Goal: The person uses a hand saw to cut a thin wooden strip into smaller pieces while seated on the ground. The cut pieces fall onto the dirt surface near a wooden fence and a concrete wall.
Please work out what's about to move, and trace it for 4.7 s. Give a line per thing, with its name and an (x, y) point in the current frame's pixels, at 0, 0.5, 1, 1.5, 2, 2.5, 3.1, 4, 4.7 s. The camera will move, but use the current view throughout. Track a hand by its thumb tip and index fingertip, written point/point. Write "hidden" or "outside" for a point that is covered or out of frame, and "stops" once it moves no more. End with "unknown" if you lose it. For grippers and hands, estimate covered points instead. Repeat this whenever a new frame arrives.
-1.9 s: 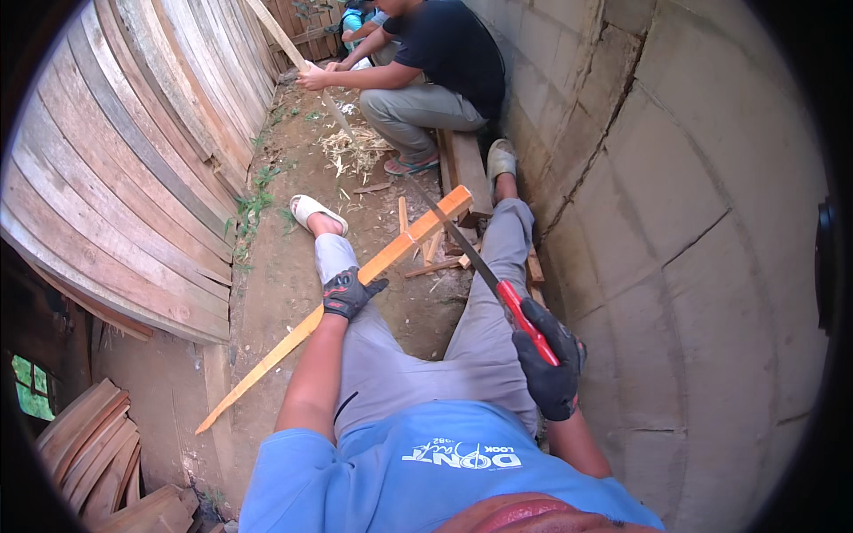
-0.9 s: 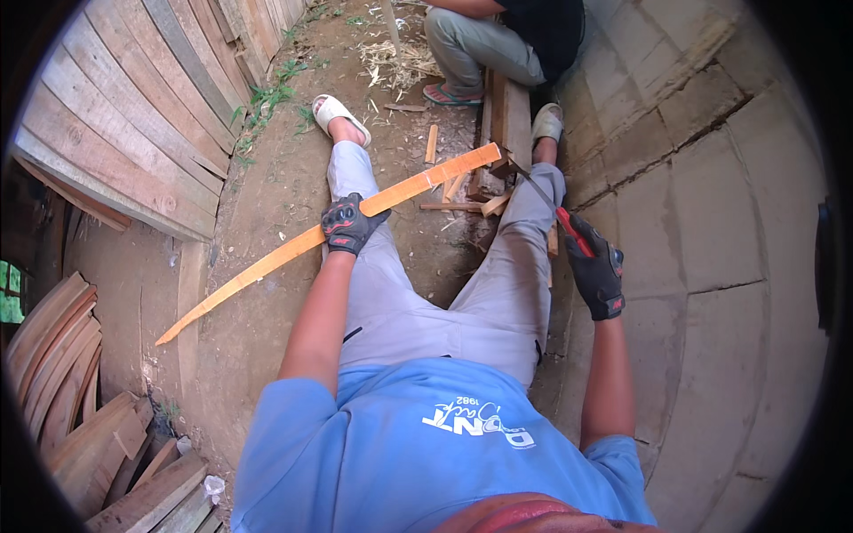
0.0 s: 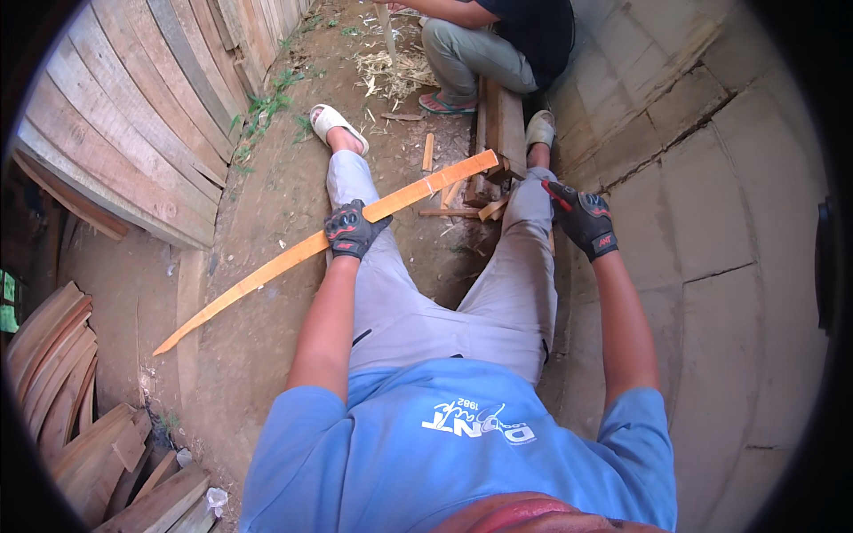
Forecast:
long pointed wooden strip: (333, 233) (322, 240) (321, 241) (324, 239) (321, 237) (318, 229) (316, 221) (343, 126) (391, 190)
hand saw with red handle: (541, 184) (530, 160) (527, 158) (527, 160) (539, 160) (563, 154) (564, 148) (572, 136) (550, 125)
left hand: (387, 221)/(359, 216) (395, 216)/(369, 209) (396, 217)/(370, 210) (384, 223)/(357, 218) (367, 217)/(352, 213) (357, 217)/(347, 205) (354, 214)/(348, 199) (379, 133)/(373, 120) (454, 180)/(453, 166)
right hand: (555, 202)/(546, 186) (548, 166)/(543, 157) (540, 154)/(538, 147) (545, 168)/(539, 155) (562, 170)/(564, 157) (577, 157)/(580, 152) (578, 148)/(578, 146) (576, 140)/(575, 135) (556, 131)/(558, 125)

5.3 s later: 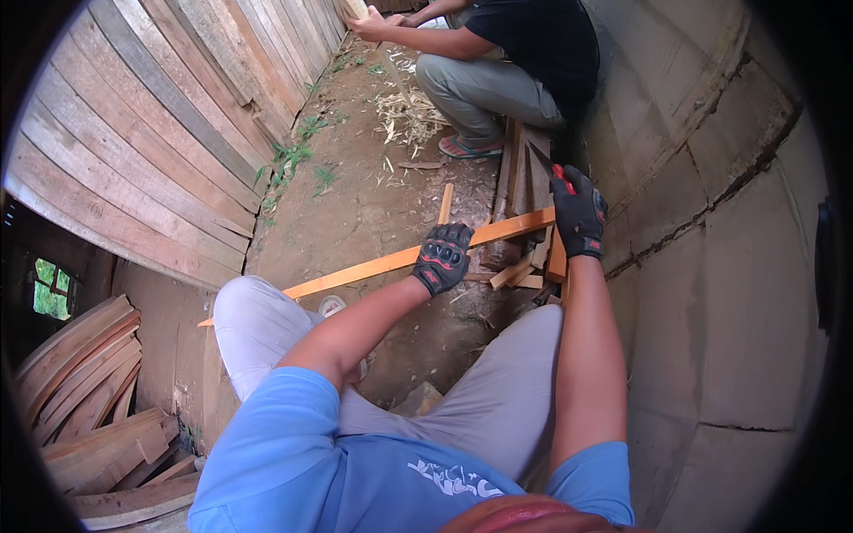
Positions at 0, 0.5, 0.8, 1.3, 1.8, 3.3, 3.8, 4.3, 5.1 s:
hand saw with red handle: (552, 168) (499, 171) (466, 173) (468, 185) (477, 173) hidden hidden hidden (550, 216)
low pale blue-white seat: hidden hidden hidden hidden hidden (433, 457) (416, 472) (410, 458) hidden
left hand: (468, 262)/(466, 244) (418, 422)/(408, 415) (421, 426)/(414, 417) (449, 448)/(451, 437) (443, 455)/(451, 443) (407, 467)/(415, 438) (385, 470)/(394, 453) (368, 450)/(377, 437) (399, 416)/(402, 389)
right hand: (563, 180)/(570, 170) (503, 173)/(508, 166) (470, 174)/(477, 169) (485, 196)/(491, 187) (497, 184)/(503, 171) unknown

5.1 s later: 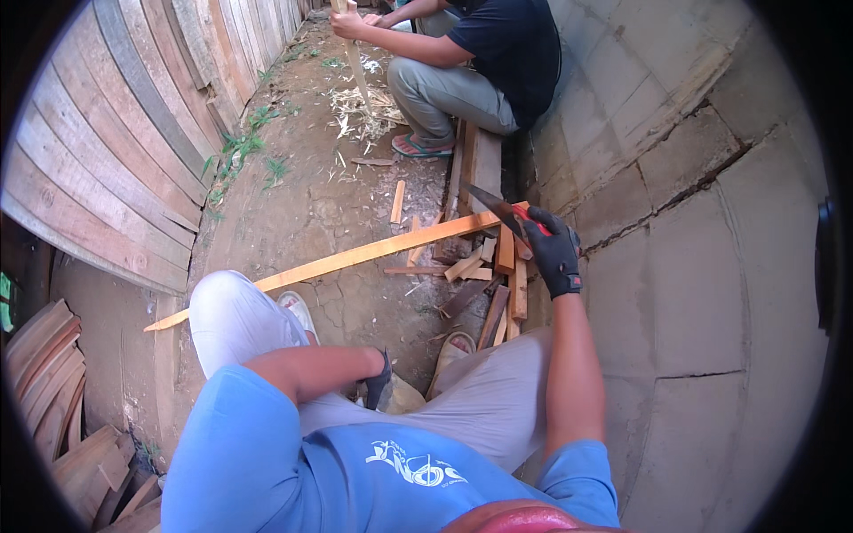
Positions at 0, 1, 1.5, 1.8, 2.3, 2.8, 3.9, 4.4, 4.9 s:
long pointed wooden strip: (360, 253) (360, 253) (360, 253) (360, 253) (360, 253) (362, 250) (373, 245) (340, 254) (334, 264)
hand saw with red handle: (509, 215) (520, 243) (509, 233) (509, 231) (515, 233) (513, 232) (521, 232) (493, 236) (473, 248)
left hand: (370, 410)/(365, 383) (442, 244)/(400, 214) (414, 225)/(383, 215) (428, 223)/(405, 205) (414, 235)/(393, 214) (417, 243)/(399, 223) (446, 241)/(432, 224) (416, 244)/(404, 228) (417, 246)/(408, 232)
right hand: (524, 222)/(530, 211) (550, 256)/(553, 243) (534, 246)/(536, 236) (530, 246)/(532, 234) (532, 249)/(533, 238) (528, 250)/(530, 237) (538, 251)/(540, 238) (509, 259)/(510, 243) (488, 289)/(497, 254)

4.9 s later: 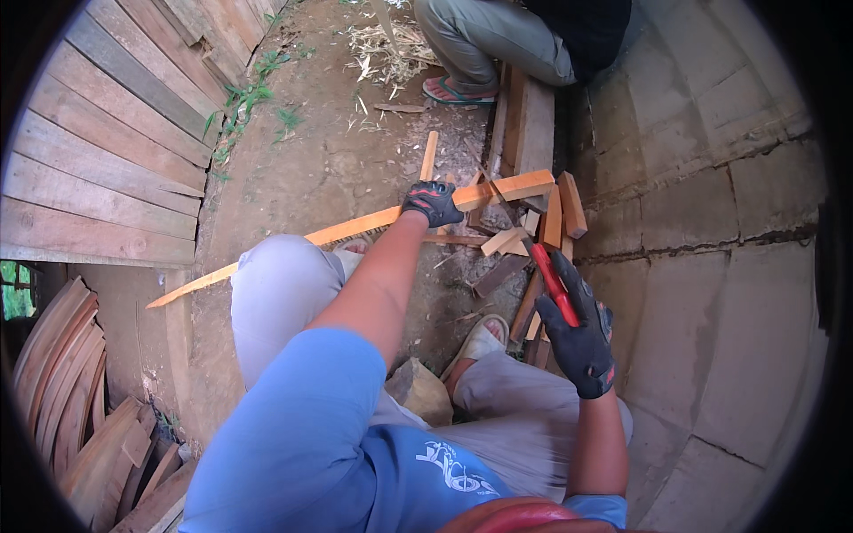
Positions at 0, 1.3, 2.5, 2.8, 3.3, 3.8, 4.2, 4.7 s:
hand saw with red handle: (530, 245) (477, 164) (494, 201) (523, 264) (536, 267) (516, 245) (496, 201) (493, 190)
right hand: (542, 303)/(560, 257) (494, 177)/(502, 164) (519, 242)/(524, 223) (548, 325)/(556, 301) (570, 323)/(577, 299) (542, 290)/(550, 269) (528, 236)/(532, 215) (520, 218)/(526, 202)

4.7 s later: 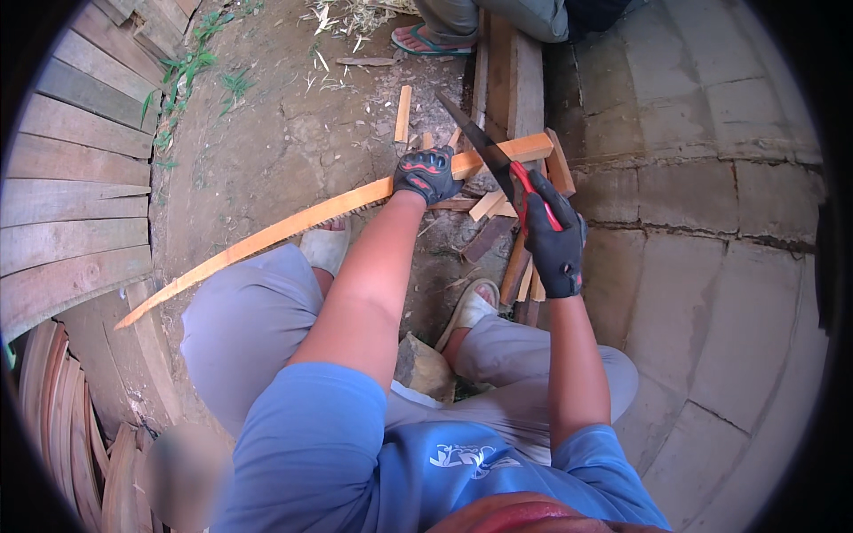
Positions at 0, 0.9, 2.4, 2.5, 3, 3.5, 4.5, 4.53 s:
hand saw with red handle: (501, 165) (489, 145) (475, 128) (475, 128) (517, 192) (565, 254) (467, 123) (467, 124)
right hand: (533, 199)/(536, 179) (523, 175)/(523, 159) (500, 139)/(502, 126) (500, 142)/(503, 128) (560, 230)/(561, 208) (604, 303)/(607, 273) (493, 137)/(495, 124) (493, 141)/(496, 127)

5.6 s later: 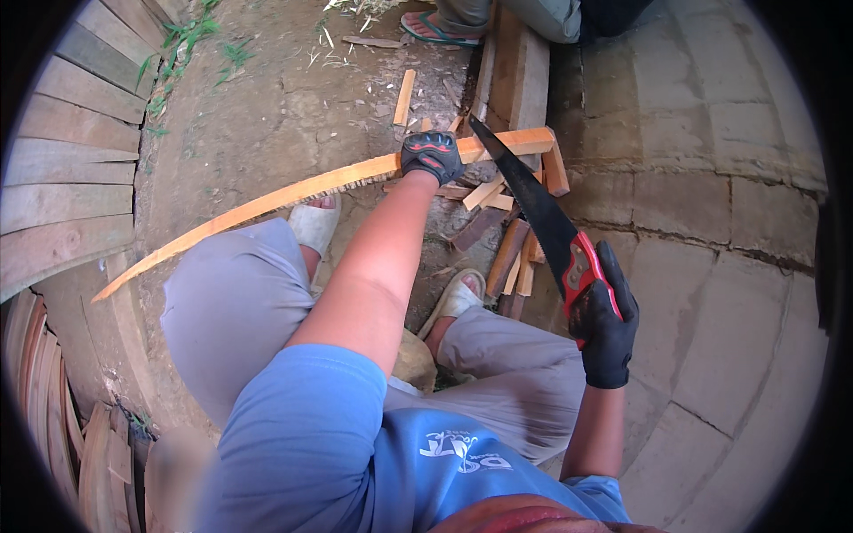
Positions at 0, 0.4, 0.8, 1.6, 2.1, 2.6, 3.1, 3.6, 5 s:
hand saw with red handle: (554, 237) (542, 212) (499, 151) (475, 117) (481, 120) (555, 248) (500, 147) (494, 138) (505, 162)
right hand: (597, 283)/(604, 248) (582, 258)/(582, 227) (526, 188)/(528, 164) (502, 134)/(502, 118) (512, 150)/(510, 134) (592, 297)/(593, 269) (535, 169)/(533, 152) (525, 141)/(524, 129) (532, 193)/(533, 173)

